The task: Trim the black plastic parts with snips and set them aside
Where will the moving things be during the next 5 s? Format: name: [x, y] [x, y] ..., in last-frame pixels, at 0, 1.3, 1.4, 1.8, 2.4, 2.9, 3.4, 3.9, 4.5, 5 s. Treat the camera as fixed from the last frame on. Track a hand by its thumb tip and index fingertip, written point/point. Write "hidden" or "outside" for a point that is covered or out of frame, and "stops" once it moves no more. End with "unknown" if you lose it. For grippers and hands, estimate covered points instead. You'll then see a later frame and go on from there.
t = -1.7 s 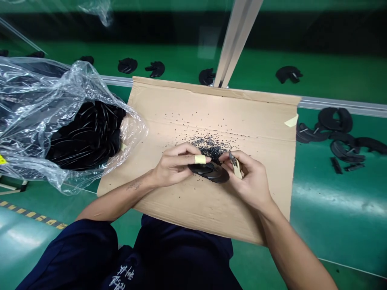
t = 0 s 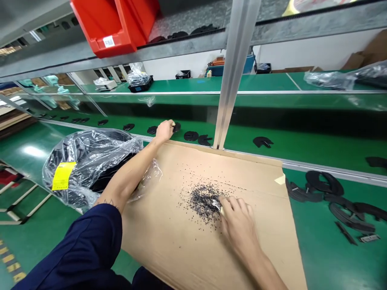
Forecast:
snips with yellow handles: [219, 207] [228, 205] [230, 205] [232, 205] [225, 206] [224, 208] [226, 211] [225, 211] stops
black layered plastic part: [175, 127] [206, 206] [208, 206] [211, 207] [206, 207] [204, 207] [204, 206] [204, 205] [202, 205] [201, 207]
thin black oval plastic disc: hidden [140, 167] [159, 168] [196, 204] [195, 206] [196, 205] [195, 207] [195, 206] [196, 206] hidden
left hand: [177, 129]/[178, 127] [137, 164]/[134, 164] [153, 166]/[148, 165] [201, 211]/[200, 198] [199, 204]/[201, 198] [200, 205]/[203, 194] [199, 206]/[202, 193] [200, 206]/[203, 194] [202, 204]/[200, 208] [202, 206]/[200, 210]
right hand: [226, 208]/[217, 198] [209, 201]/[218, 203] [211, 201]/[218, 202] [214, 202]/[219, 202] [210, 203]/[213, 202] [208, 204]/[214, 204] [210, 203]/[216, 206] [210, 204]/[216, 207] [206, 206]/[213, 206] [204, 208]/[212, 207]

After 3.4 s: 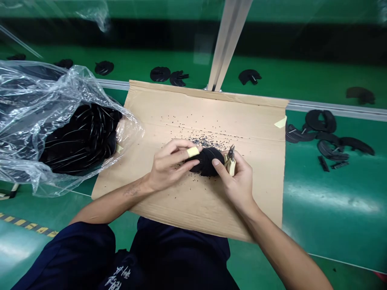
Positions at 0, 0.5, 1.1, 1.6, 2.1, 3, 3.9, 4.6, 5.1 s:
snips with yellow handles: [230, 161] [230, 161] [228, 162] [227, 163] [222, 168] [215, 172] [215, 171] [222, 172] [217, 176]
black layered plastic part: [209, 161] [209, 160] [205, 160] [205, 163] [202, 165] [195, 170] [195, 170] [194, 168] [192, 172]
left hand: [199, 160]/[204, 146] [200, 160]/[204, 147] [202, 158]/[199, 161] [202, 160]/[199, 163] [203, 169]/[203, 161] [201, 176]/[202, 163] [201, 173]/[202, 162] [196, 176]/[205, 162] [200, 167]/[197, 169]
right hand: [212, 156]/[218, 157] [212, 156]/[219, 158] [208, 159]/[215, 158] [205, 161]/[214, 159] [206, 164]/[209, 162] [196, 171]/[204, 171] [196, 170]/[204, 170] [205, 167]/[207, 167] [202, 172]/[203, 173]

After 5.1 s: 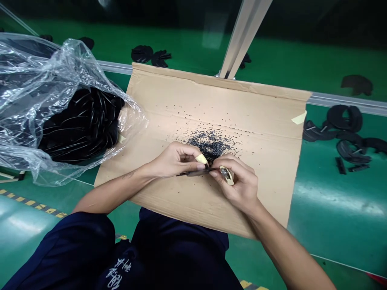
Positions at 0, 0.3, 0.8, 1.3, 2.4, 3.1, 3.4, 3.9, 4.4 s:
snips with yellow handles: [227, 175] [234, 168] [225, 164] [226, 160] [225, 164] [224, 166] [224, 167] [225, 170] [228, 167]
black layered plastic part: [200, 169] [200, 159] [202, 160] [204, 161] [210, 162] [212, 168] stops
left hand: [209, 165]/[205, 166] [209, 163]/[212, 151] [208, 164]/[214, 156] [210, 167]/[215, 155] [198, 156]/[209, 152] [200, 161]/[213, 159] [204, 165]/[213, 160] [207, 166]/[214, 163] [205, 166]/[211, 159]
right hand: [210, 170]/[212, 171] [220, 160]/[220, 159] [224, 158]/[218, 154] [229, 158]/[221, 154] [228, 159]/[221, 153] [227, 159]/[219, 155] [223, 158]/[218, 158] [221, 158]/[219, 157] [224, 161]/[218, 161]

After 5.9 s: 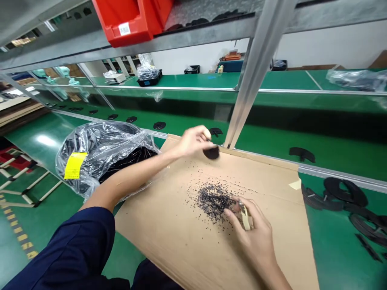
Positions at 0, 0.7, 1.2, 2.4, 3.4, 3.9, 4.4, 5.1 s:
snips with yellow handles: [244, 216] [242, 206] [239, 219] [231, 228] [234, 222] stops
black layered plastic part: [211, 151] [220, 209] [223, 212] [212, 209] [214, 208] [212, 207] [210, 207] [212, 196]
thin black oval plastic disc: hidden hidden [201, 181] [203, 202] [203, 204] [202, 203] [200, 204] [201, 194]
left hand: [209, 144]/[206, 139] [129, 168]/[134, 164] [195, 182]/[196, 176] [204, 203]/[201, 199] [203, 204]/[215, 204] [204, 207]/[216, 202] [204, 204]/[216, 206] [208, 196]/[208, 193]
right hand: [227, 207]/[230, 196] [221, 201]/[230, 208] [223, 209]/[225, 205] [222, 218]/[217, 215] [219, 214]/[218, 212] [216, 213]/[219, 210] [217, 214]/[217, 211] [226, 209]/[223, 202]

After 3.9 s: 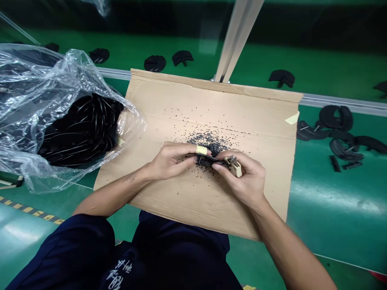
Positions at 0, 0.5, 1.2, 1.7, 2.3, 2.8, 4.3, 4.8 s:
snips with yellow handles: [235, 166] [233, 168] [236, 168] [235, 162] [235, 161] [225, 167] [223, 174] [222, 174]
black layered plastic part: [210, 160] [208, 161] [209, 146] [210, 157] [209, 159] [204, 164] [200, 169] [200, 167]
thin black oval plastic disc: [195, 155] [193, 156] [194, 145] hidden hidden hidden hidden hidden
left hand: [198, 159]/[212, 151] [197, 156]/[212, 155] [202, 146]/[202, 143] [203, 159]/[211, 142] [205, 159]/[200, 160] [204, 164]/[207, 159] [208, 175]/[206, 162] [207, 173]/[208, 162]
right hand: [213, 162]/[216, 159] [214, 163]/[214, 161] [223, 157]/[221, 150] [216, 157]/[221, 154] [212, 160]/[219, 152] [214, 163]/[212, 162] [206, 169]/[206, 169] [205, 169]/[205, 168]

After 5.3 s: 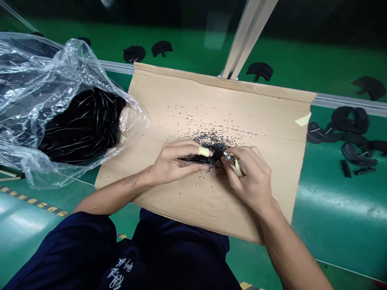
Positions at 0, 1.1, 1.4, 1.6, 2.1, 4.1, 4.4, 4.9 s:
snips with yellow handles: [234, 164] [224, 168] [232, 168] [222, 172] [236, 167] [233, 163] stops
black layered plastic part: [198, 160] [199, 163] [201, 161] [211, 159] [213, 162] hidden [187, 54] [186, 55]
left hand: [210, 167]/[212, 154] [212, 171]/[213, 161] [209, 166]/[211, 154] [204, 157]/[211, 155] [202, 157]/[216, 150] unknown
right hand: [225, 159]/[221, 154] [220, 163]/[216, 165] [215, 165]/[215, 160] [220, 165]/[214, 164] [233, 159]/[224, 154] [230, 157]/[231, 152] [232, 160]/[233, 148] [243, 159]/[227, 147]

